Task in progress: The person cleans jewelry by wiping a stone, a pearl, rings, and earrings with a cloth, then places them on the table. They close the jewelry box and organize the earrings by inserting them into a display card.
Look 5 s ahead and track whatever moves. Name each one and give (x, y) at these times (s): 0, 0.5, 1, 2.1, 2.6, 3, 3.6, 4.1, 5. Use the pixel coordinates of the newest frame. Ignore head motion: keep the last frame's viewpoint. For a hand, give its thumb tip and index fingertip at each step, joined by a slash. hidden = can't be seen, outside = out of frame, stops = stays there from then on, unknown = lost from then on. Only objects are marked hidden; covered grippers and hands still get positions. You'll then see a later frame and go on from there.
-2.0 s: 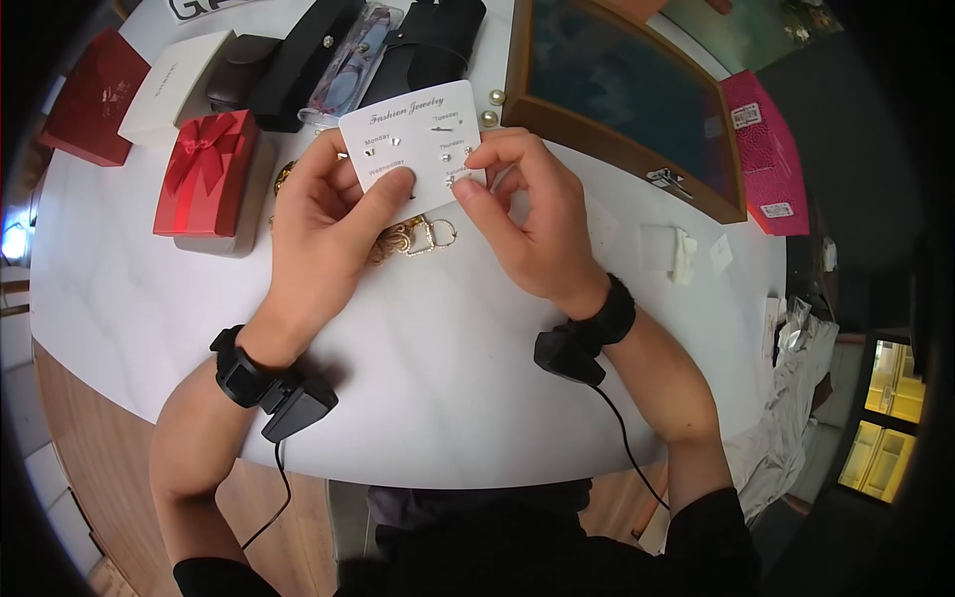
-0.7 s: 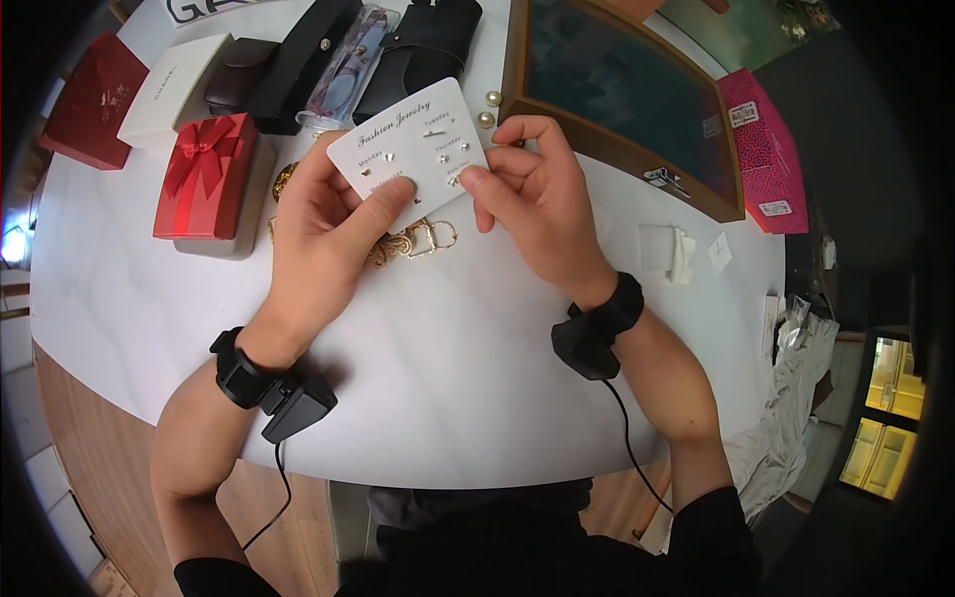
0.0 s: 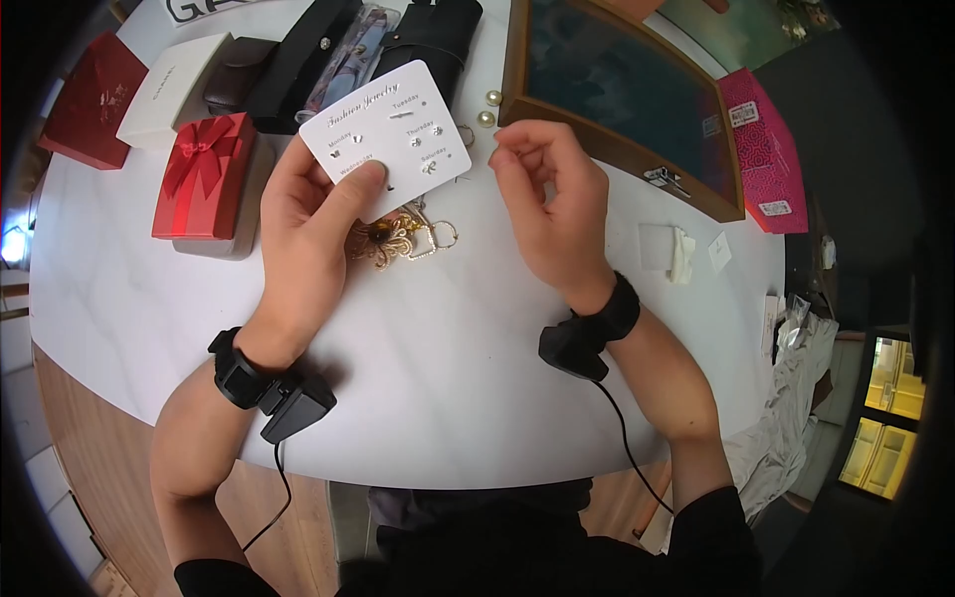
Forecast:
white earring display card: (386, 140) (386, 140) (385, 136) (385, 155) (376, 151) (380, 154) (382, 153) (383, 154) (392, 163)
left hand: (375, 167)/(370, 128) (364, 161)/(369, 125) (409, 178)/(372, 117) (416, 190)/(383, 139) (410, 186)/(383, 138) (409, 185)/(384, 138) (409, 189)/(386, 140) (413, 188)/(390, 139) (398, 179)/(396, 129)
right hand: (492, 160)/(502, 148) (470, 184)/(476, 180) (468, 184)/(472, 180) (474, 191)/(487, 187) (485, 182)/(487, 180) (477, 193)/(469, 184) (479, 192)/(481, 179) (483, 202)/(486, 183) (488, 184)/(501, 178)

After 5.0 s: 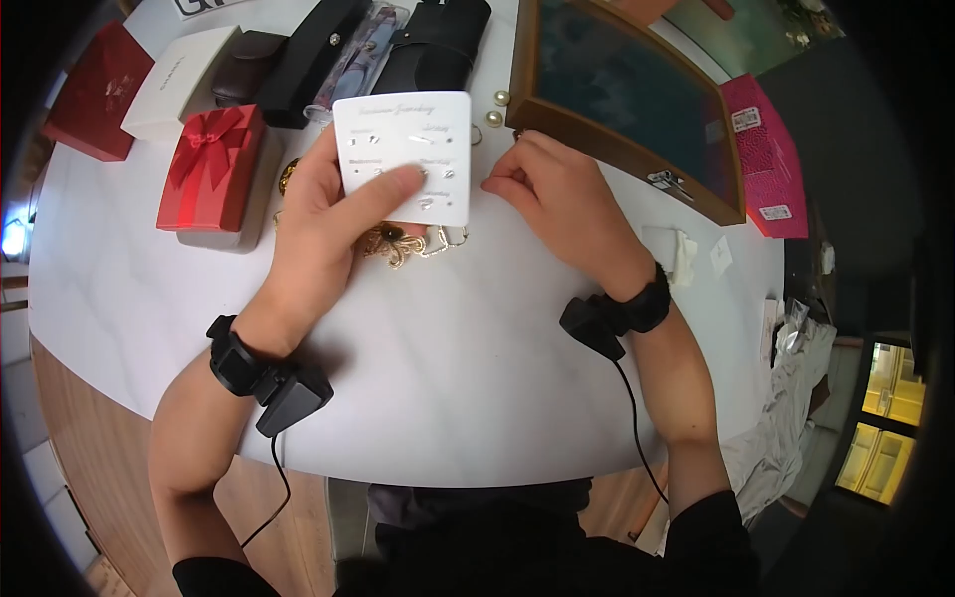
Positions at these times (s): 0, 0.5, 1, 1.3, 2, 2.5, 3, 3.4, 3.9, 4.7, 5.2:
white earring display card: (404, 158) (404, 179) (405, 185) (400, 184) (410, 191) (411, 195) (415, 192) (415, 192) (430, 213) (431, 216) (437, 218)
silver bar stud earring: hidden hidden (500, 150) (475, 181) (459, 183) (458, 185) (461, 183) hidden hidden hidden hidden
left hand: (411, 174)/(409, 126) (409, 165)/(412, 133) (419, 168)/(408, 138) (417, 171)/(396, 143) (431, 183)/(414, 156) (429, 195)/(418, 169) (433, 201)/(422, 172) (426, 196)/(422, 160) (430, 212)/(445, 176) (436, 220)/(452, 189) (442, 224)/(461, 197)
right hand: (496, 183)/(509, 178) (505, 159)/(502, 157) (517, 158)/(502, 149) (484, 184)/(489, 164) (477, 193)/(493, 176) (490, 193)/(488, 181) (484, 189)/(494, 177) (470, 190)/(485, 156) (475, 208)/(487, 179) (479, 214)/(501, 191) (483, 214)/(503, 195)

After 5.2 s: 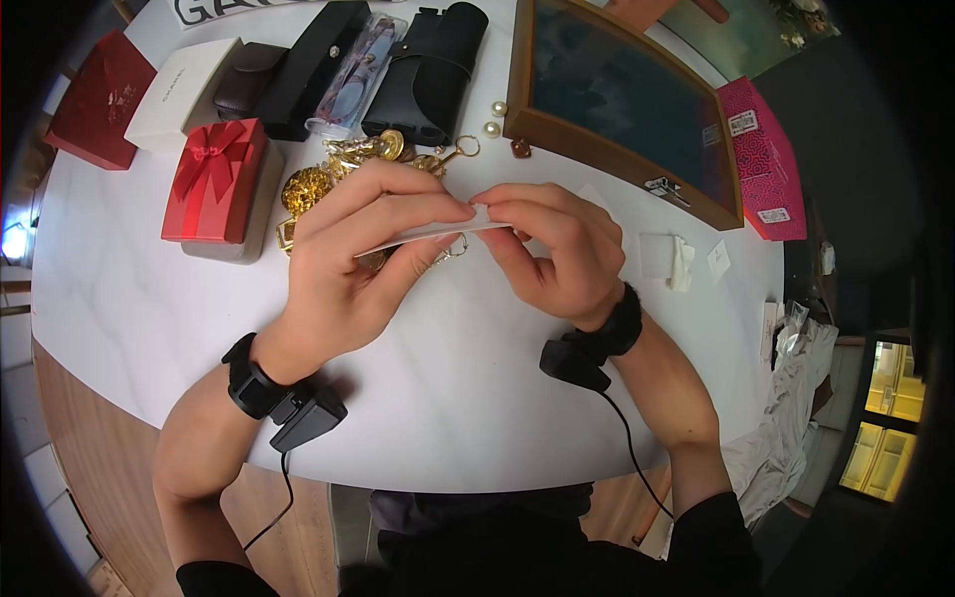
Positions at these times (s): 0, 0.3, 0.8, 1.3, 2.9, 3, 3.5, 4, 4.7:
left hand: (440, 237)/(458, 211) (445, 230)/(439, 187) (440, 222)/(419, 190) (440, 225)/(422, 195) stops
right hand: (480, 226)/(499, 208) (478, 218)/(499, 194) (479, 212)/(492, 190) (475, 216)/(490, 194) (469, 224)/(484, 195) stops

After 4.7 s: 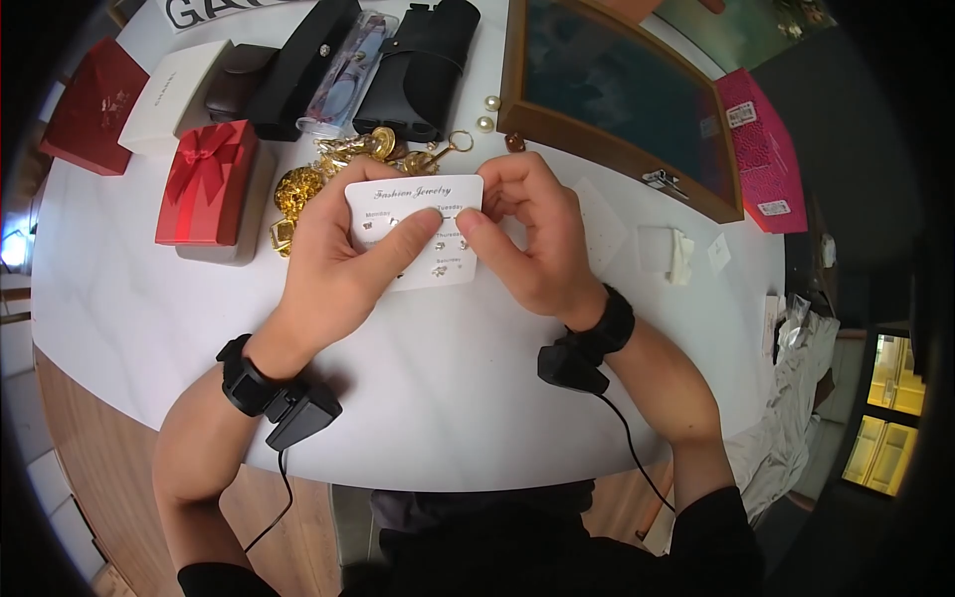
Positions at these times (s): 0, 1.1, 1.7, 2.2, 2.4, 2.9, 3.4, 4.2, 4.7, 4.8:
white earring display card: (415, 233) (413, 235) (414, 238) (402, 221) (415, 216) (439, 165) (359, 98) (357, 98) (371, 106) (372, 107)
silver bar stud earring: hidden hidden hidden (448, 197) (465, 184) (493, 147) (393, 57) (391, 61) (408, 65) (410, 66)
silver dangling earring: hidden hidden hidden hidden hidden hidden (399, 193) (399, 193) (431, 195) (435, 194)
gold hoop earring with long bar: hidden hidden hidden hidden hidden (443, 237) (443, 237) (419, 231) (437, 218) (437, 218)
left hand: (430, 223)/(415, 194) (412, 195)/(401, 186) (414, 201)/(403, 191) (392, 181)/(384, 179) (384, 178)/(386, 167) (389, 189)/(393, 150) (331, 152)/(320, 125) (332, 155)/(320, 127) (342, 158)/(332, 130) (344, 158)/(334, 129)
right hand: (460, 220)/(474, 187) (461, 223)/(468, 184) (459, 218)/(468, 188) (467, 212)/(465, 184) (478, 199)/(477, 177) (508, 165)/(506, 149) (458, 219)/(439, 210) (453, 227)/(440, 222) (459, 205)/(453, 196) (464, 202)/(461, 196)

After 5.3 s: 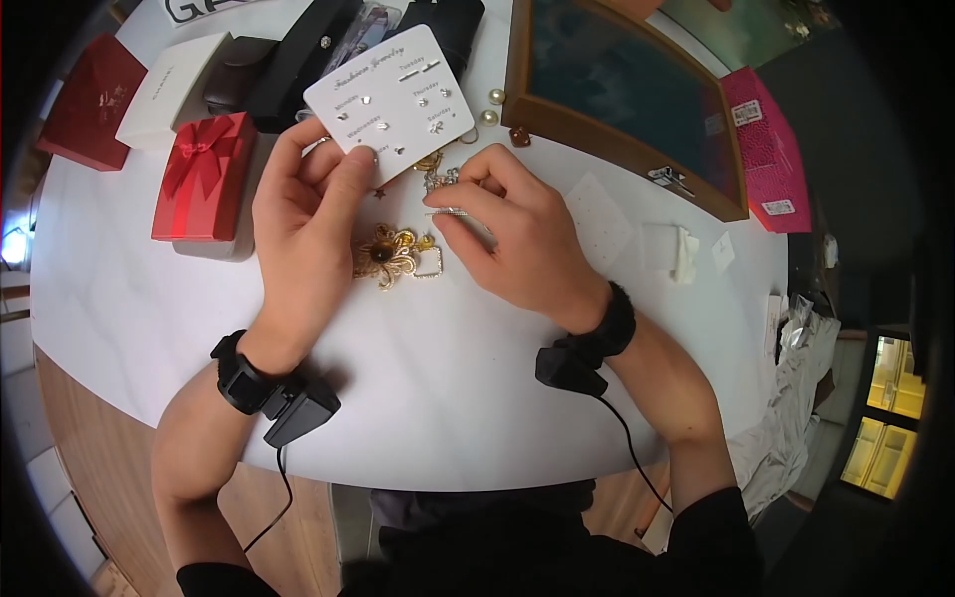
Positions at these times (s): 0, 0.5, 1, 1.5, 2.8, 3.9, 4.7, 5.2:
white earring display card: (389, 106) (405, 119) (406, 121) (386, 110) (370, 98) (360, 92) (321, 75) (333, 82)
silver bar stud earring: (430, 67) (453, 84) (454, 86) (427, 74) (409, 56) (396, 49) (349, 27) (369, 30)
silver dangling earring: (440, 179) (440, 179) (440, 179) (444, 182) (456, 192) (458, 179) (492, 145) (495, 136)
left hand: (360, 158)/(352, 123) (370, 163)/(365, 125) (369, 164)/(366, 125) (352, 158)/(346, 121) (339, 152)/(328, 114) (330, 149)/(316, 110) (295, 132)/(275, 102) (302, 135)/(286, 101)
right hand: (453, 214)/(445, 202) (439, 222)/(437, 208) (441, 218)/(446, 214) (469, 178)/(472, 174) (499, 188)/(492, 169) (489, 179)/(491, 153) (505, 161)/(517, 153) (512, 149)/(523, 144)

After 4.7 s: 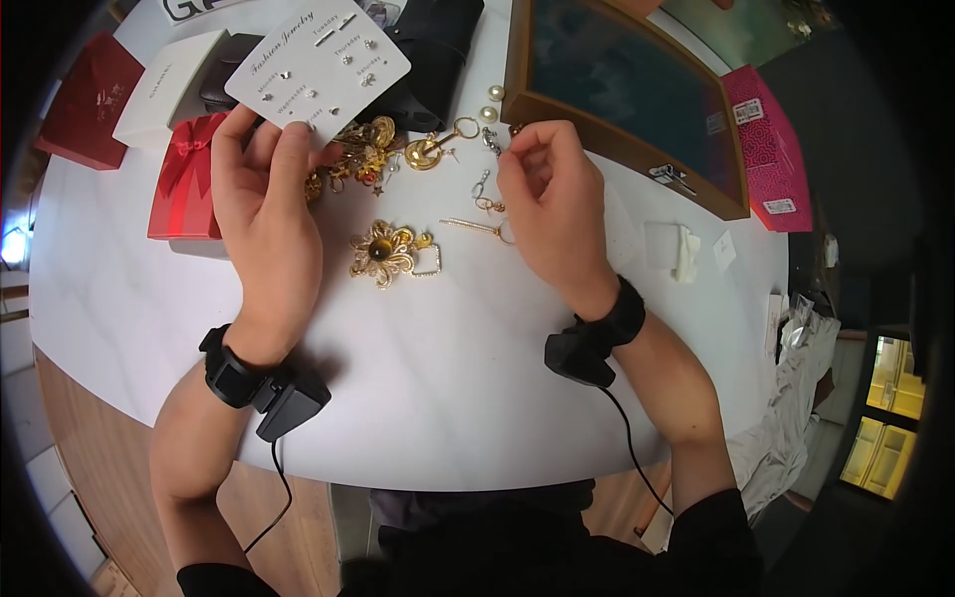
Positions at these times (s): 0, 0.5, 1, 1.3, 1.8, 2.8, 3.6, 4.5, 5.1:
white earring display card: (318, 72) (330, 78) (343, 79) (352, 82) (391, 105) (400, 117) (354, 103) (341, 108) (361, 120)
silver bar stud earring: (346, 22) (367, 26) (384, 33) (394, 40) (442, 75) (452, 95) (406, 81) (385, 76) (411, 92)
silver dangling earring: (491, 142) (494, 132) (507, 124) (501, 143) (486, 145) stops
rose gold drop earring: (489, 204) (489, 204) (489, 204) (489, 204) (477, 206) hidden hidden (503, 168) (503, 165)
left hand: (292, 129)/(272, 99) (298, 132)/(283, 98) (307, 129)/(300, 96) (314, 131)/(306, 96) (346, 145)/(339, 108) (348, 149)/(346, 116) (313, 140)/(302, 104) (318, 143)/(310, 109) (339, 138)/(339, 117)
right hand: (504, 158)/(516, 150) (512, 146)/(522, 141) (530, 141)/(528, 129) (525, 154)/(522, 138) (501, 198)/(500, 185) (493, 203)/(494, 199) (490, 192)/(493, 188) (519, 150)/(514, 139) (523, 144)/(516, 131)

